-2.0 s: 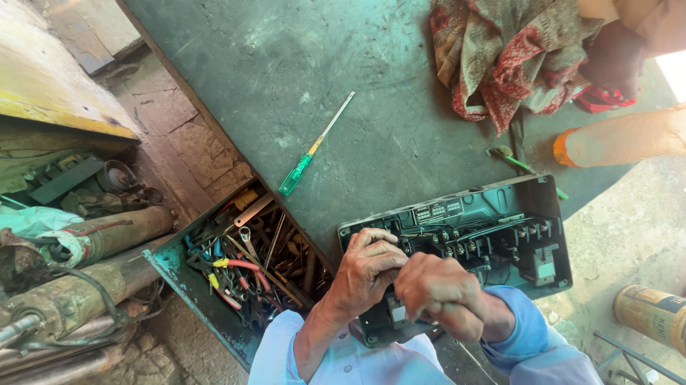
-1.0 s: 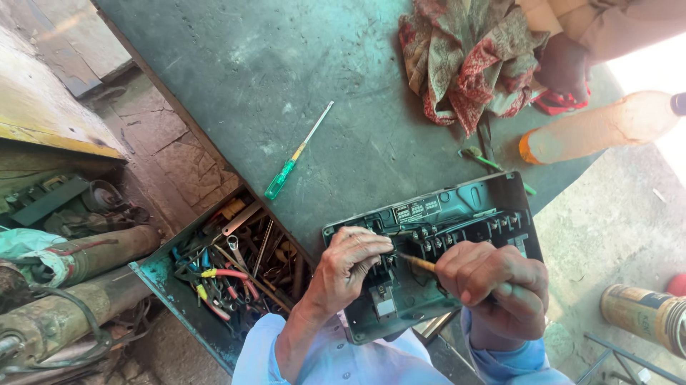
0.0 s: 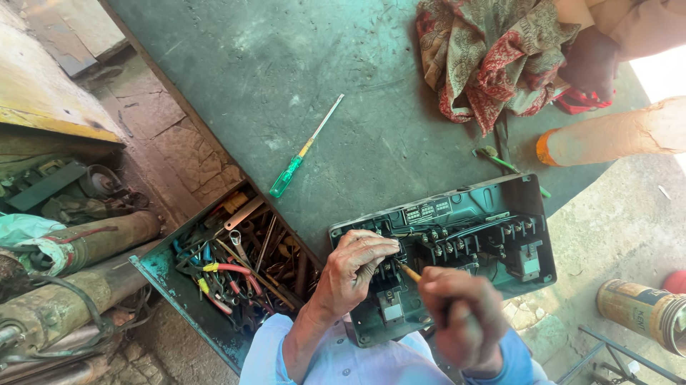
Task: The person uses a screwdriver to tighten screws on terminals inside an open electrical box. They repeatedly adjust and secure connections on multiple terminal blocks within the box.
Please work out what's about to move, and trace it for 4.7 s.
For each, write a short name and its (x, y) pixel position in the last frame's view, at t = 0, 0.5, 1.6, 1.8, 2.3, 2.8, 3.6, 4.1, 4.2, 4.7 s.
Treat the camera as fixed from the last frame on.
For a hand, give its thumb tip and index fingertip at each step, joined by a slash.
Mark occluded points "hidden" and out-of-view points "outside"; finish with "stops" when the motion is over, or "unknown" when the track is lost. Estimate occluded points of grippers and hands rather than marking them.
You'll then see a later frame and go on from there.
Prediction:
screwdriver with green handle and yellow-sleeved shaft: (420, 280) (407, 275) (404, 273) (400, 270) (398, 273) (399, 267) stops
left hand: (387, 257)/(396, 248) (390, 259)/(399, 250) (381, 256)/(389, 244) (380, 253)/(390, 242) (381, 254)/(390, 244) (382, 254)/(391, 243) (405, 274)/(402, 266) (412, 278)/(375, 222) (412, 276)/(377, 221) (405, 267)/(384, 224)
right hand: (463, 298)/(438, 284) (432, 299)/(413, 278) (434, 299)/(410, 285) (410, 305)/(398, 295) (426, 296)/(404, 280) (434, 282)/(409, 273) (429, 328)/(406, 334) (435, 304)/(417, 310) (435, 306)/(418, 309) (439, 292)/(427, 294)

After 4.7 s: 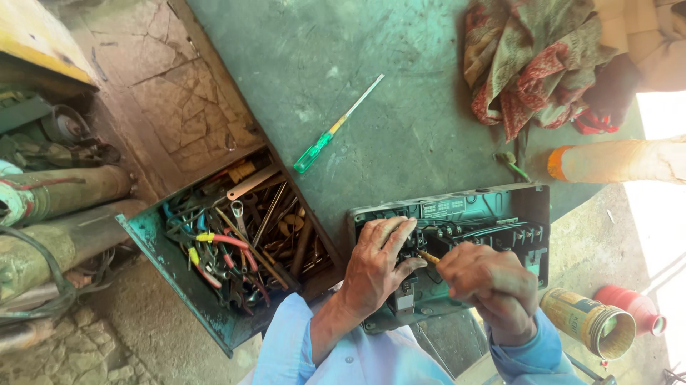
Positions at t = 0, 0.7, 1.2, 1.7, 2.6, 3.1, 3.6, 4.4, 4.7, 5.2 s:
left hand: (421, 265)/(411, 219) (417, 265)/(412, 221) (419, 264)/(413, 220) (417, 266)/(413, 221) (418, 266)/(414, 222) (420, 267)/(414, 223) (417, 269)/(416, 229) (427, 271)/(429, 265) stops
right hand: (481, 293)/(462, 293) (465, 301)/(453, 305) (490, 304)/(466, 300) (466, 311)/(451, 310) (470, 303)/(454, 303) (477, 312)/(468, 314) (482, 320)/(457, 324) (465, 313)/(456, 316) (477, 306)/(459, 306) (482, 307)/(462, 300)

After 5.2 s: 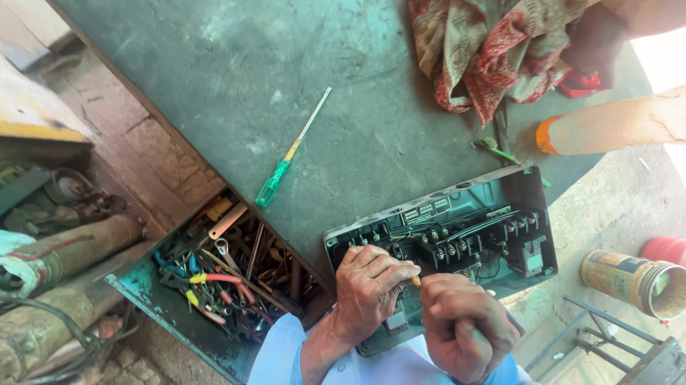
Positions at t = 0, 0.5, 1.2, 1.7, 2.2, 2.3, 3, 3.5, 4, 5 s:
screwdriver with green handle and yellow-sleeved shaft: (418, 282) (417, 279) (538, 302) (535, 276) (530, 279) (539, 283) (505, 280) hidden hidden hidden
left hand: (409, 278)/(414, 270) (410, 276)/(410, 270) (404, 264)/(405, 251) (392, 247)/(401, 227) (401, 247)/(403, 238) (401, 247)/(403, 239) (399, 249)/(399, 240) (397, 258)/(401, 241) (408, 264)/(398, 241) (402, 260)/(388, 239)
right hand: (460, 319)/(442, 312) (458, 313)/(438, 308) (647, 354)/(640, 362) (655, 326)/(627, 314) (645, 318)/(612, 307) (652, 326)/(619, 309) (418, 265)/(412, 246) (415, 245)/(417, 235) stops

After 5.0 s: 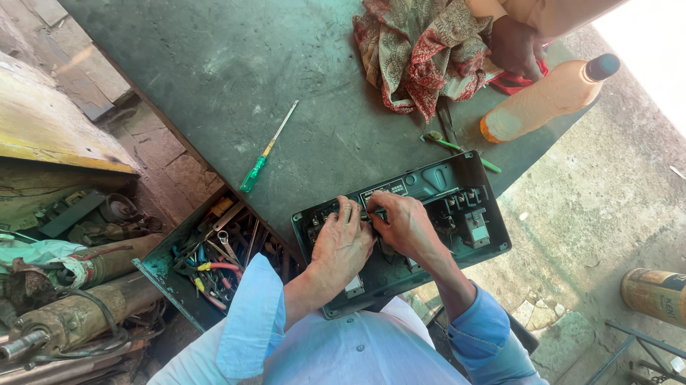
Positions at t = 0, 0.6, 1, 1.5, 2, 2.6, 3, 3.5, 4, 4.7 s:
left hand: (366, 239)/(353, 221) (343, 251)/(350, 229) (344, 252)/(354, 229) (357, 237)/(355, 222) (353, 239)/(347, 226) (351, 238)/(343, 226) (351, 238)/(343, 226) (351, 238)/(344, 225) (350, 237)/(342, 226) (357, 234)/(347, 217)
right hand: (370, 217)/(371, 210) (371, 222)/(369, 214) (373, 232)/(367, 223) (372, 233)/(364, 223) (379, 237)/(359, 224) (367, 228)/(360, 222) stops

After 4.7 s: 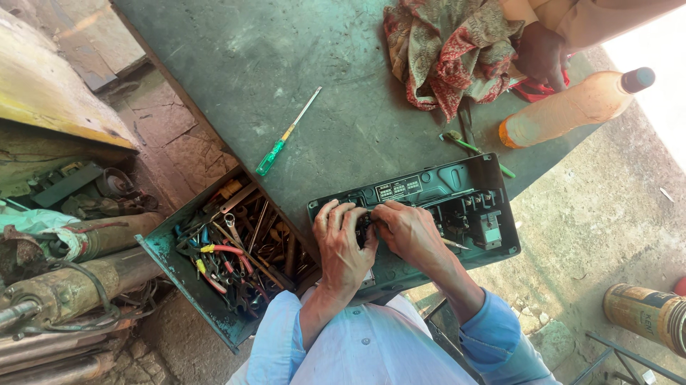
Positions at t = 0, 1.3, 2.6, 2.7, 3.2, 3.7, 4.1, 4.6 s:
screwdriver with green handle and yellow-sleeved shaft: (443, 241) (392, 221) hidden hidden (376, 224) (399, 217) (387, 221) (386, 221)
right hand: (378, 227)/(376, 219) (436, 219)/(417, 212) (376, 212)/(386, 235) (363, 196)/(372, 220) (407, 205)/(390, 216) (461, 202)/(426, 222) (439, 204)/(406, 217) (442, 212)/(408, 218)

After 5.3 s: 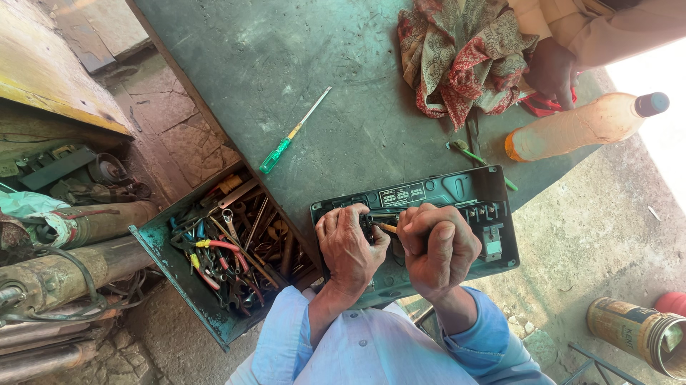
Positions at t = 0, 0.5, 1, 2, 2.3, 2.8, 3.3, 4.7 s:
screwdriver with green handle and yellow-sleeved shaft: (396, 230) (393, 228) (390, 227) (380, 229) (413, 238) (449, 248) stops
right hand: (452, 230)/(415, 230) (451, 227)/(417, 229) (447, 225)/(414, 227) (405, 212)/(386, 221) (419, 205)/(405, 207) (382, 234)/(376, 225) (382, 233)/(385, 230) (381, 237)/(380, 229)

